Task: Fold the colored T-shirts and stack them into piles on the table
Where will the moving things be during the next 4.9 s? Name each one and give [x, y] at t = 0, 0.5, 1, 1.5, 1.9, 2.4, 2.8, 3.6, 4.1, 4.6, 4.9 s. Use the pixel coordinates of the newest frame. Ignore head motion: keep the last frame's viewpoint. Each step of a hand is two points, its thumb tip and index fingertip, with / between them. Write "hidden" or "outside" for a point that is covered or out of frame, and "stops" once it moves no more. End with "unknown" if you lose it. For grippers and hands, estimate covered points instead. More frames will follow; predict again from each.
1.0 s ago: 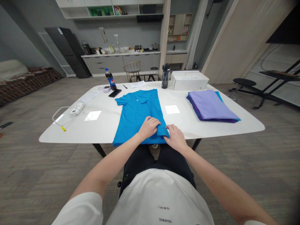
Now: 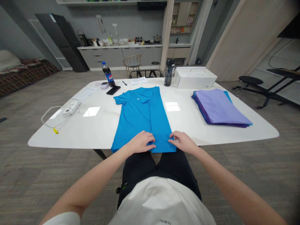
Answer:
bright blue T-shirt: [142, 119] [145, 121] [146, 120] [144, 117] [142, 119] [140, 108] [148, 114] [150, 115] [150, 116] [150, 121] [151, 120]
left hand: [156, 146]/[153, 144] [141, 99]/[142, 97] [141, 94]/[139, 95] [132, 92]/[130, 91] [118, 98]/[115, 99] [132, 74]/[130, 77] [143, 89]/[144, 88] [142, 85]/[143, 84] [148, 98]/[147, 95] [144, 106]/[143, 105] [141, 119]/[135, 119]
right hand: [169, 140]/[170, 139] [160, 107]/[160, 107] [156, 89]/[158, 86] [156, 86]/[157, 85] [131, 91]/[129, 89] [133, 84]/[133, 84] [154, 87]/[155, 90] [157, 84]/[157, 85] [154, 98]/[153, 95] [154, 100]/[153, 98] [148, 111]/[145, 108]

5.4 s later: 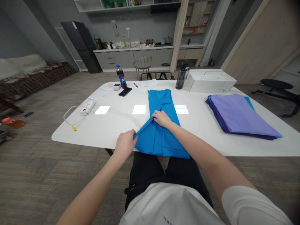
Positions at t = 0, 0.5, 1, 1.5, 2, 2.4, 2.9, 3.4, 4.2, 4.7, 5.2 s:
bright blue T-shirt: [163, 128] [164, 120] [164, 120] [164, 118] [163, 119] [164, 120] [164, 120] [163, 111] [163, 111] [163, 112] [163, 101]
left hand: [136, 135]/[136, 136] [168, 143]/[170, 143] [151, 138]/[154, 137] [152, 131]/[157, 128] [154, 147]/[156, 150] [152, 150]/[155, 153] [155, 146]/[155, 147] [153, 113]/[151, 111] [155, 106]/[151, 110] [156, 110]/[153, 112] [154, 86]/[153, 88]
right hand: [154, 118]/[153, 118] [171, 129]/[168, 127] [170, 145]/[166, 134] [168, 131]/[165, 124] [177, 146]/[173, 141] [186, 148]/[183, 150] [186, 149]/[184, 151] [175, 114]/[178, 116] [176, 113]/[176, 114] [176, 113]/[177, 114] [176, 88]/[177, 90]

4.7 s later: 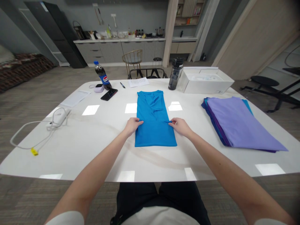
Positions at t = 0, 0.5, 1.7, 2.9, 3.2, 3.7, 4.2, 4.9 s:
bright blue T-shirt: [154, 120] [153, 110] [151, 109] [151, 107] [151, 107] [151, 107] [152, 107] [152, 132]
left hand: [145, 121]/[141, 123] [140, 93]/[140, 94] [139, 89]/[139, 88] [151, 109]/[149, 105] [152, 113]/[148, 107] [138, 121]/[137, 118] [139, 122]/[137, 123] [137, 148]/[133, 149]
right hand: [169, 123]/[170, 124] [169, 95]/[170, 97] [160, 88]/[161, 89] [154, 109]/[154, 105] [154, 113]/[156, 108] [168, 119]/[170, 120] [168, 120]/[169, 123] [173, 150]/[177, 155]

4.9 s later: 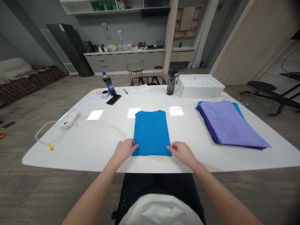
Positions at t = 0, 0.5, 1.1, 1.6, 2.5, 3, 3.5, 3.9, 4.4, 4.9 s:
bright blue T-shirt: [151, 133] [152, 136] [151, 133] [170, 125] [230, 123] [221, 129] [225, 128] [208, 125] [129, 126] [95, 124]
stack of folded purple and blue T-shirts: [229, 124] [229, 124] [229, 124] [229, 124] [229, 124] [229, 124] [208, 141] [187, 132] [143, 139] [106, 137]
left hand: [137, 144]/[134, 146] [141, 115]/[136, 112] [142, 112]/[140, 110] [158, 105]/[158, 104] [225, 89]/[220, 89] [207, 112]/[204, 110] [223, 120]/[208, 114] [200, 118]/[192, 114] [117, 120]/[114, 118] [82, 120]/[79, 118]
right hand: [168, 146]/[172, 151] [161, 113]/[165, 114] [165, 111]/[165, 112] [207, 113]/[204, 112] [273, 87]/[273, 86] [246, 116]/[245, 115] [250, 121]/[248, 121] [221, 124]/[222, 121] [134, 127]/[137, 119] [97, 127]/[101, 119]

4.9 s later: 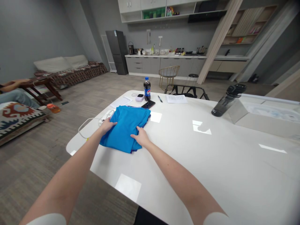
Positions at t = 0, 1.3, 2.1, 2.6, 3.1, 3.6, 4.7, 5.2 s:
bright blue T-shirt: [126, 127] [163, 131] [206, 167] [205, 178] [209, 182] [198, 173] [189, 166] [190, 169]
stack of folded purple and blue T-shirts: [135, 148] [119, 127] stops
left hand: [118, 123]/[116, 120] [215, 142]/[218, 145] [217, 149]/[205, 137] [220, 157]/[212, 144] [220, 140]/[221, 139] [175, 125]/[174, 123] unknown
right hand: [130, 135]/[135, 126] [232, 139]/[226, 139] [224, 201]/[224, 190] [223, 219]/[223, 221] [238, 189]/[235, 193] [211, 143]/[210, 139] [205, 134]/[204, 137] [207, 139]/[210, 133]

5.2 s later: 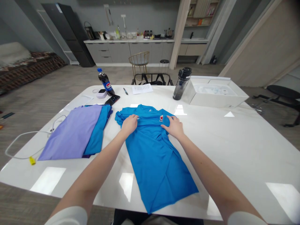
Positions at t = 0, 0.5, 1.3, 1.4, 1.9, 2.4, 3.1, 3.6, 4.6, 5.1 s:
bright blue T-shirt: [154, 153] [157, 150] [160, 150] [160, 150] [159, 142] [158, 143] [159, 143] [159, 139] [162, 143] [163, 142]
left hand: [136, 120]/[138, 118] [148, 131]/[148, 125] [140, 113]/[139, 108] [140, 110]/[138, 106] [144, 102]/[144, 103] [136, 109]/[135, 105] [147, 110]/[144, 106] [148, 103]/[146, 102] [157, 125]/[154, 118] [169, 155]/[172, 149]
right hand: [164, 124]/[168, 117] [204, 114]/[203, 117] [194, 115]/[197, 114] [198, 114]/[201, 113] [190, 108]/[190, 109] [195, 113]/[197, 113] [175, 110]/[177, 107] [178, 104]/[179, 104] [170, 125]/[170, 119] [172, 154]/[171, 149]

